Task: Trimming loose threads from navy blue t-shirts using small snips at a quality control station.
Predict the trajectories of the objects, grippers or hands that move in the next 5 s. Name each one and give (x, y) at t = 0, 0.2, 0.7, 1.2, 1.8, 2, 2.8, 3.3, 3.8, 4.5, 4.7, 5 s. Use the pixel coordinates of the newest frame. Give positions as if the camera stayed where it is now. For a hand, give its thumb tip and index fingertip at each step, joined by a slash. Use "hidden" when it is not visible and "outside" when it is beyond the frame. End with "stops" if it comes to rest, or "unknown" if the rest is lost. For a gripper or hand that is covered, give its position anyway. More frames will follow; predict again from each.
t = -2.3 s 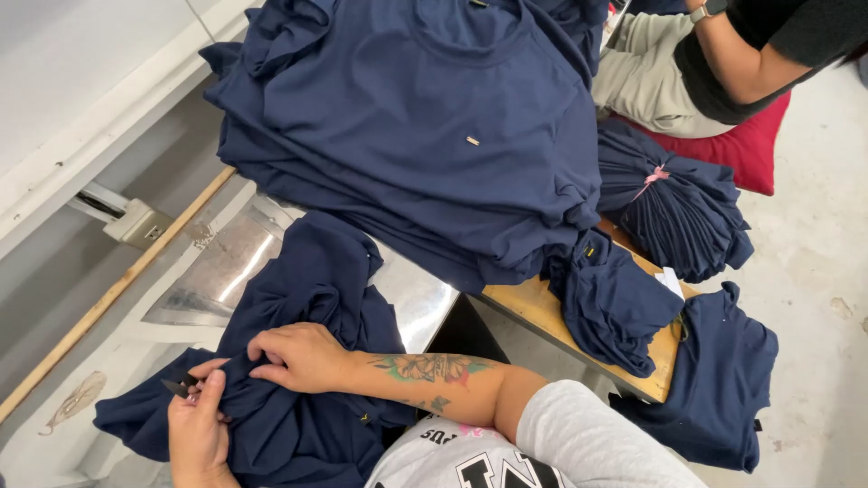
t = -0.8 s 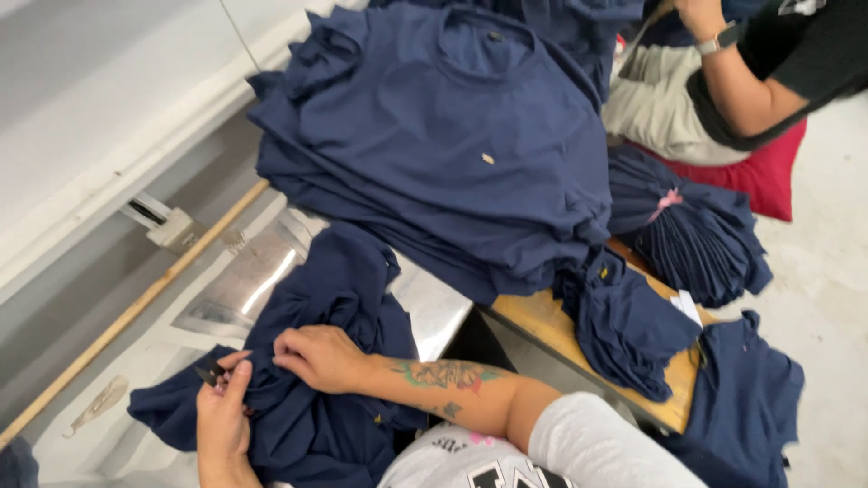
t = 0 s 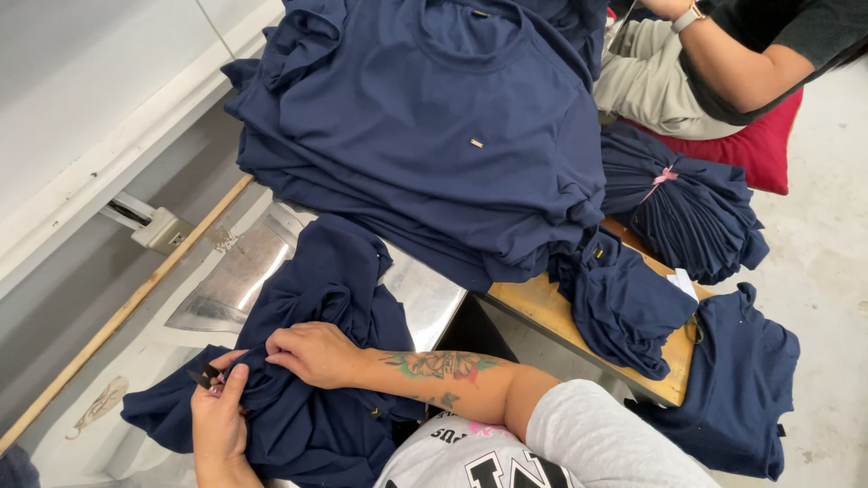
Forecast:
small black thread snips: (209, 380) (209, 379) (208, 379) (211, 378) (213, 377) (216, 374) (214, 374) (211, 379) (212, 381) (210, 385) (220, 375) (247, 372)
left hand: (242, 366)/(242, 353) (243, 366)/(241, 353) (243, 365)/(242, 353) (242, 364)/(243, 353) (243, 366)/(245, 352) (254, 367)/(237, 339) (255, 364)/(247, 343) (256, 372)/(242, 345) (249, 371)/(243, 344) (247, 372)/(239, 348) (259, 367)/(237, 344) (261, 363)/(249, 346)
right hand: (269, 357)/(276, 355) (270, 355)/(276, 352) (270, 358)/(271, 357) (269, 361)/(272, 362) (265, 383)/(272, 361) (268, 370)/(272, 365) (271, 350)/(269, 349) (269, 353)/(276, 353) (265, 360)/(273, 358) (263, 381)/(266, 337) (265, 355)/(267, 348) (288, 328)/(278, 323)

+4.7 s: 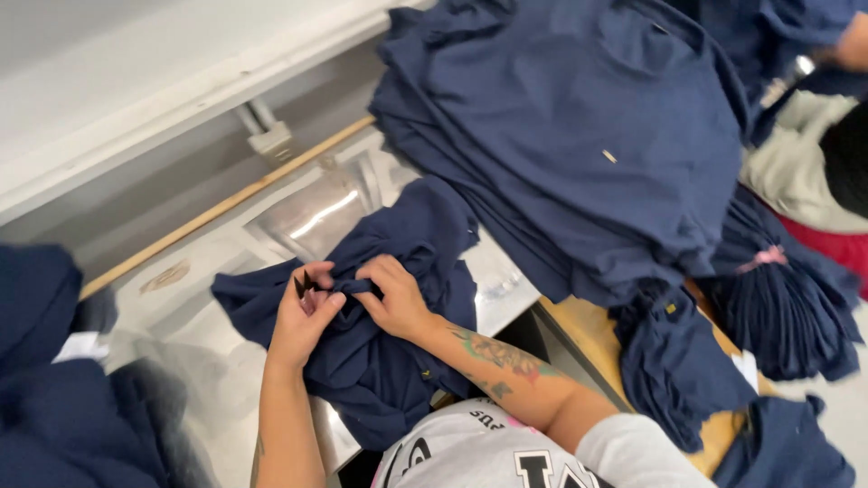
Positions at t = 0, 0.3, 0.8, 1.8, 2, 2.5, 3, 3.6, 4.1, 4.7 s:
small black thread snips: (306, 289) (329, 295) (309, 292) (298, 296) (297, 295) (310, 294) stops
left hand: (340, 294)/(327, 267) (342, 291)/(340, 272) (341, 292)/(336, 280) (330, 288)/(332, 286) (329, 289)/(332, 286) (344, 291)/(343, 282) stops
right hand: (353, 286)/(356, 280) (378, 269)/(370, 261) (380, 280)/(367, 267) (357, 297)/(353, 272) (359, 296)/(354, 273) (364, 286)/(358, 272) (363, 293)/(360, 275) (363, 297)/(364, 280) stops

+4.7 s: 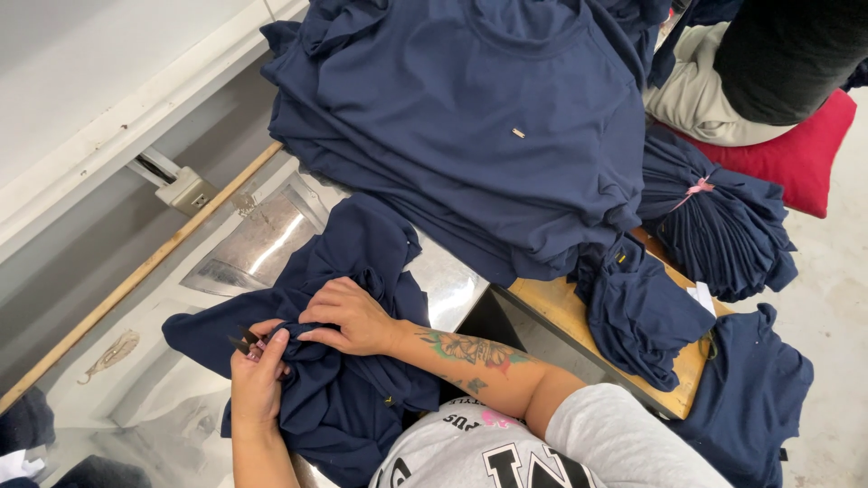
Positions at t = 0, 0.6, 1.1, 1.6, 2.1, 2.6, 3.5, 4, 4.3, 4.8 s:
small black thread snips: (250, 344) (250, 344) (249, 344) (248, 344) (248, 344) (248, 344) (267, 344) (232, 340) (241, 338) hidden
left hand: (281, 331)/(284, 326) (281, 331)/(284, 325) (281, 331)/(283, 324) (280, 331)/(283, 326) (281, 331)/(284, 326) (280, 331)/(283, 326) (291, 339)/(282, 325) (274, 326)/(274, 324) (275, 325)/(277, 318) (300, 329)/(257, 307)
right hand: (301, 338)/(300, 323) (299, 339)/(301, 322) (300, 340)/(302, 322) (299, 339)/(301, 323) (300, 338)/(300, 321) (299, 338)/(301, 323) (303, 318)/(299, 311) (303, 316)/(300, 308) (304, 312)/(302, 314) (311, 314)/(307, 309)

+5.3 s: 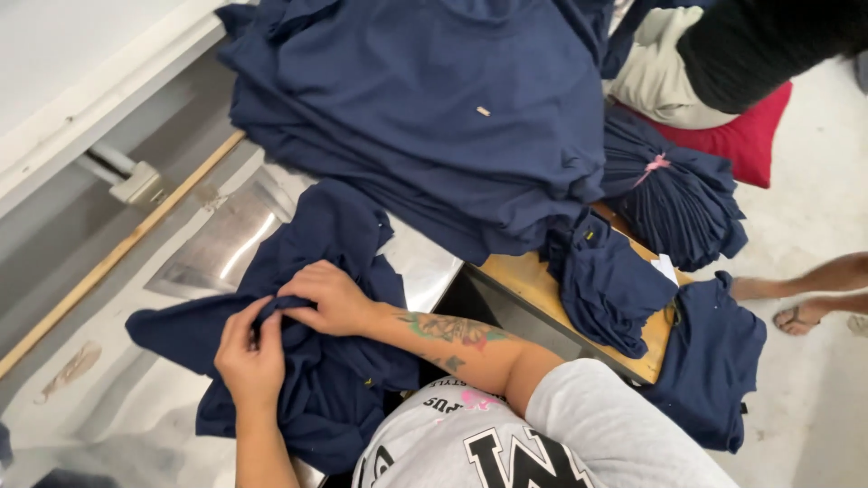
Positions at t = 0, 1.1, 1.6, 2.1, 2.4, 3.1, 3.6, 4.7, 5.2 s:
navy blue t-shirt: (298, 329) (297, 330) (290, 345) (291, 340) (294, 335) (304, 319) stops
small black thread snips: hidden hidden (234, 352) (246, 333) (246, 331) (250, 336) (253, 337) (251, 330) (263, 334)
left hand: (270, 311)/(269, 300) (217, 324)/(201, 313) (250, 326)/(248, 320) (259, 317)/(250, 304) (260, 317)/(256, 303) (256, 313)/(253, 301) (278, 313)/(255, 295) (262, 306)/(267, 296) (284, 308)/(268, 293)
right hand: (281, 308)/(277, 297) (305, 296)/(305, 277) (300, 306)/(280, 297) (292, 306)/(294, 293) (294, 305)/(292, 293) (297, 308)/(289, 294) (300, 291)/(287, 289) (291, 306)/(286, 291) (295, 294)/(285, 285)

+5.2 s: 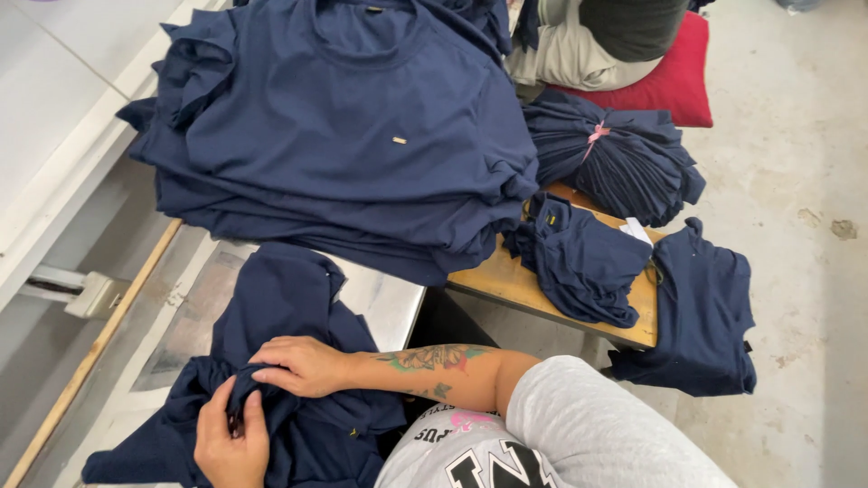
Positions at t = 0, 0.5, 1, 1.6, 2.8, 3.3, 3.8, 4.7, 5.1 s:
navy blue t-shirt: (279, 393) (276, 404) (269, 424) (290, 412) (279, 411) (277, 420) (271, 428) (268, 409) (280, 388)
small black thread snips: (236, 424) (237, 419) (249, 405) (261, 389) (228, 406) (222, 426) (250, 401) (259, 397) (260, 406)
left hand: (252, 392)/(231, 382) (248, 393)/(238, 380) (247, 399)/(234, 392) (264, 389)/(261, 375) (238, 396)/(221, 391) (237, 402)/(178, 400) (262, 398)/(232, 381) (282, 386)/(248, 375) (267, 383)/(245, 377)
right hand: (257, 377)/(246, 369) (251, 383)/(240, 376) (270, 370)/(264, 366) (275, 372)/(279, 361) (272, 370)/(263, 364) (272, 364)/(262, 362) (272, 355)/(255, 356) (257, 362)/(243, 360) (263, 367)/(248, 359)

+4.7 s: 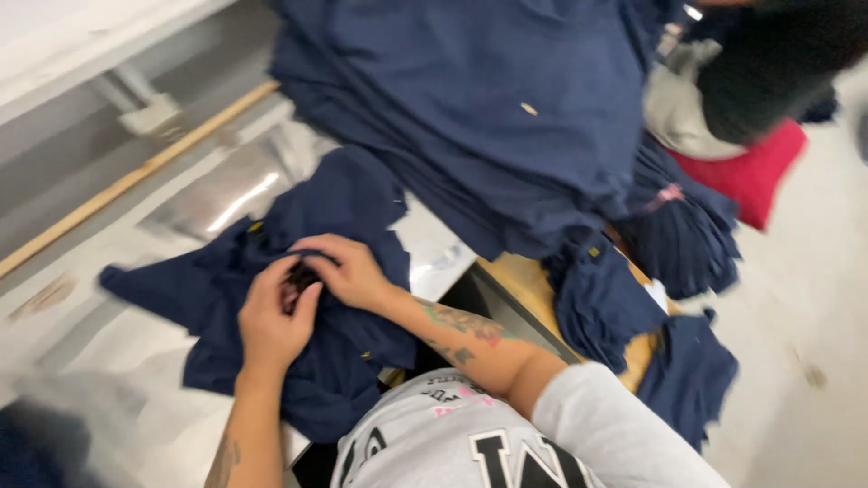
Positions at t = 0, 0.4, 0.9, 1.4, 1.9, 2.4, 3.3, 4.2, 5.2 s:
navy blue t-shirt: (298, 301) (313, 286) (314, 289) (297, 307) (294, 315) (293, 300) (296, 296) (296, 309) (301, 312)
small black thread snips: (294, 286) (287, 295) (283, 297) (294, 296) (310, 286) (316, 280) (322, 284) (312, 287) (290, 291)
left hand: (318, 286)/(294, 261) (300, 277)/(284, 261) (296, 279)/(288, 266) (298, 291)/(298, 270) (306, 287)/(303, 266) (307, 283)/(305, 264) (318, 287)/(314, 266) (307, 290)/(313, 268) (296, 281)/(288, 265)
right hand: (305, 253)/(295, 245) (308, 260)/(296, 246) (307, 267)/(297, 254) (306, 270)/(297, 255) (317, 261)/(306, 247) (319, 254)/(309, 235) (334, 255)/(313, 230) (311, 265)/(297, 246) (311, 268)/(305, 260)

